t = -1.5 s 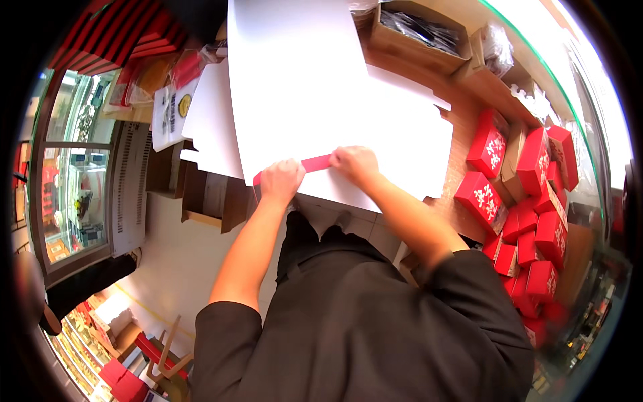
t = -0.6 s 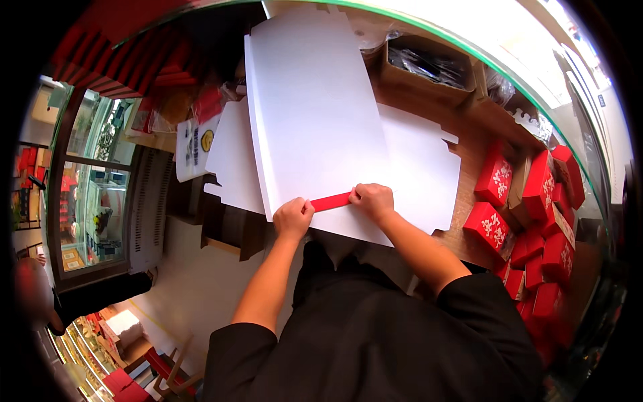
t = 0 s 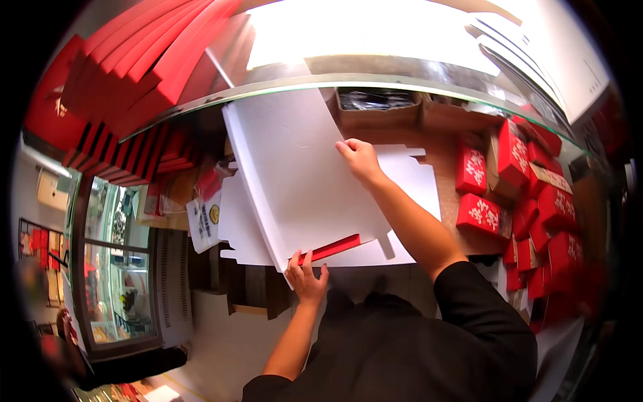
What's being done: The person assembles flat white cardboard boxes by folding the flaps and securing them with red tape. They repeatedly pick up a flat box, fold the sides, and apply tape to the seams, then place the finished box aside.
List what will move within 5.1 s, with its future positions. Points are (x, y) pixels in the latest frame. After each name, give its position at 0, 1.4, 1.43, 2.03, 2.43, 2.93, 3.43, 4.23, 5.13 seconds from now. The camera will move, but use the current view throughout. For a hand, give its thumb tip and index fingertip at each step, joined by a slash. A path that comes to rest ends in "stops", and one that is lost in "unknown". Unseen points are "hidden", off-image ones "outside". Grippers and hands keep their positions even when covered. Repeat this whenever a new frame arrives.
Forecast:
white cardboard box blank with red folding sides: (299, 166) (332, 201) (334, 199) (328, 203) (333, 197) (337, 194) (339, 192) (335, 193) (322, 190)
left hand: (323, 265)/(311, 252) (274, 244)/(277, 231) (277, 245)/(280, 231) (274, 246)/(278, 240) (273, 236)/(276, 236) (274, 232)/(272, 231) (323, 238)/(314, 238) (255, 227)/(251, 232) (261, 236)/(264, 230)
right hand: (339, 144)/(341, 153) (352, 241)/(349, 245) (353, 241)/(349, 246) (349, 254)/(345, 246) (363, 249)/(360, 243) (393, 239)/(400, 230) (347, 237)/(354, 240) (425, 224)/(428, 232) (348, 226)/(348, 224)

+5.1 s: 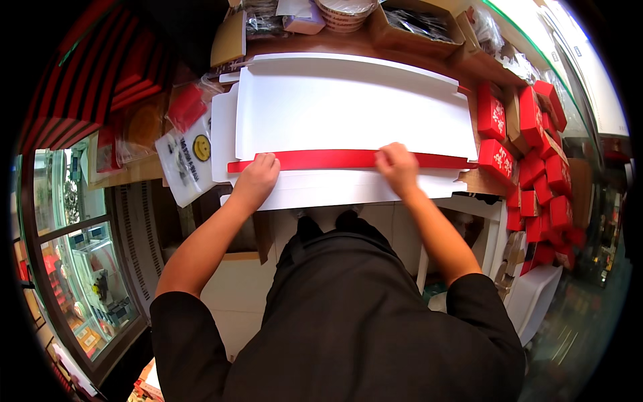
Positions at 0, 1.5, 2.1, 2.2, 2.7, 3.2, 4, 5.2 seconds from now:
white cardboard box blank with red folding sides: (354, 113) (354, 121) (363, 121) (362, 120) (372, 125) (385, 124) (370, 121) (359, 115)
left hand: (270, 172)/(274, 164) (308, 175)/(304, 172) (348, 174)/(345, 170) (346, 173)/(343, 170) (372, 174)/(371, 170) (393, 171)/(387, 169) (377, 174)/(369, 169) (303, 165)/(291, 166)
right hand: (381, 156)/(382, 153) (341, 177)/(335, 171) (375, 178)/(377, 173) (392, 178)/(393, 174) (412, 180)/(416, 176) (436, 178)/(440, 175) (440, 170)/(441, 168) (332, 163)/(334, 164)

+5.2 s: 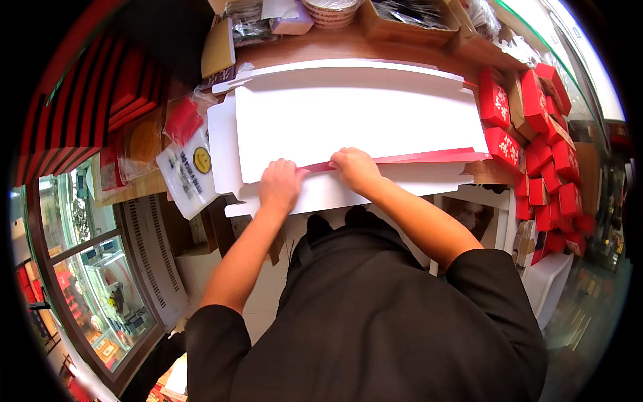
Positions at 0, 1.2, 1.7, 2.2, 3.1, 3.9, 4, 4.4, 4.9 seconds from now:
white cardboard box blank with red folding sides: (357, 114) (359, 115) (365, 118) (372, 117) (368, 119) (366, 119) stops
left hand: (304, 169)/(292, 171) (284, 171)/(271, 168) (322, 165)/(311, 166) (316, 163)/(306, 166) (325, 167)/(305, 136) (318, 169)/(302, 140) (306, 165)/(290, 138) (303, 162)/(285, 135) (302, 162)/(285, 136)
right hand: (333, 165)/(335, 165) (330, 164)/(335, 166) (365, 167)/(374, 166) (433, 165)/(442, 164) (427, 152)/(448, 132) (437, 146)/(453, 128) (439, 146)/(454, 128) (442, 146)/(457, 127) (446, 143)/(462, 127)

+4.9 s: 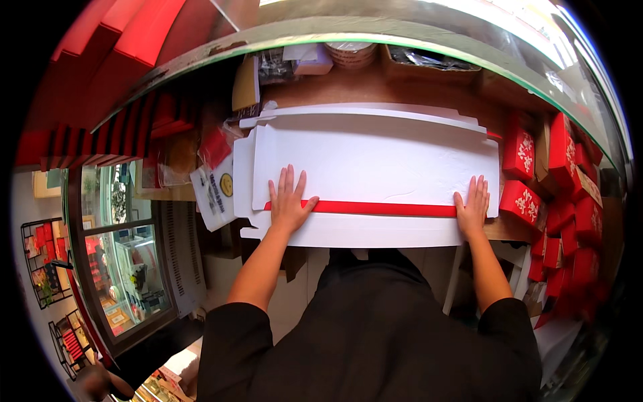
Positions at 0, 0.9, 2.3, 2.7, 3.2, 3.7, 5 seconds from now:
white cardboard box blank with red folding sides: (377, 163) (371, 140) (337, 147) (337, 147) (336, 147) (334, 139) (330, 134)
left hand: (315, 198)/(303, 172) (290, 151)/(290, 130) (356, 233)/(357, 232) (359, 235)/(360, 232) (347, 240)/(348, 238) (351, 219)/(347, 216) (362, 212)/(355, 211)
right hand: (463, 192)/(482, 177) (464, 215)/(460, 214) (395, 206)/(392, 205) (392, 222)/(391, 220) (400, 216)/(399, 213) (388, 194)/(385, 190) (384, 200)/(387, 199)

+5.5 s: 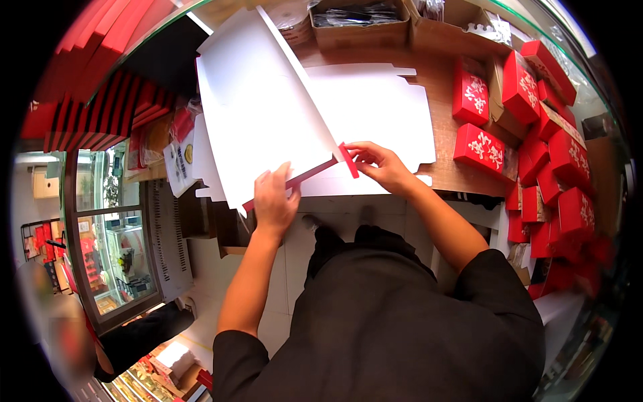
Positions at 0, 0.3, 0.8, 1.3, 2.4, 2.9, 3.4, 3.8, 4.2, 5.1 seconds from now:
white cardboard box blank with red folding sides: (263, 111) (245, 111) (242, 114) (245, 113) (255, 111) (254, 109) (267, 109) (270, 103) (277, 112) (280, 117)
left hand: (295, 185)/(291, 166) (266, 196)/(262, 185) (265, 201)/(262, 189) (279, 197)/(284, 187) (247, 210)/(249, 197) (243, 202)/(252, 198) (264, 207)/(265, 194) (275, 195)/(276, 192) (278, 198)/(279, 198) (288, 194)/(287, 195)
right hand: (356, 168)/(344, 148) (327, 172)/(310, 153) (322, 164)/(315, 165) (333, 187)/(328, 179) (370, 149)/(364, 147) (363, 152)/(355, 148) (358, 153)/(356, 154) (353, 154)/(354, 155) (352, 161)/(348, 162) (353, 165)/(350, 167)

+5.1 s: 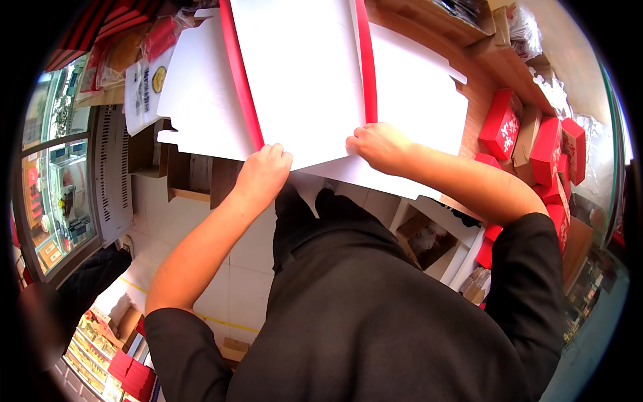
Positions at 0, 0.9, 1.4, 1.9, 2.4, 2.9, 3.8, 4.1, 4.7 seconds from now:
white cardboard box blank with red folding sides: (301, 62) (295, 41) (299, 43) (309, 47) (311, 53) (309, 47) (273, 55) stops
left hand: (282, 162)/(281, 163) (284, 148)/(280, 147) (296, 148)/(291, 150) (311, 157)/(302, 156) (284, 157)/(294, 146) (305, 161)/(301, 152) (297, 146)/(302, 143) stops
right hand: (369, 149)/(364, 149) (355, 137)/(359, 132) (357, 142)/(351, 140) (337, 154)/(331, 150) (329, 153)/(325, 153) (329, 152)/(326, 152) (320, 147)/(320, 145) (334, 147)/(327, 135) (331, 154)/(334, 138)

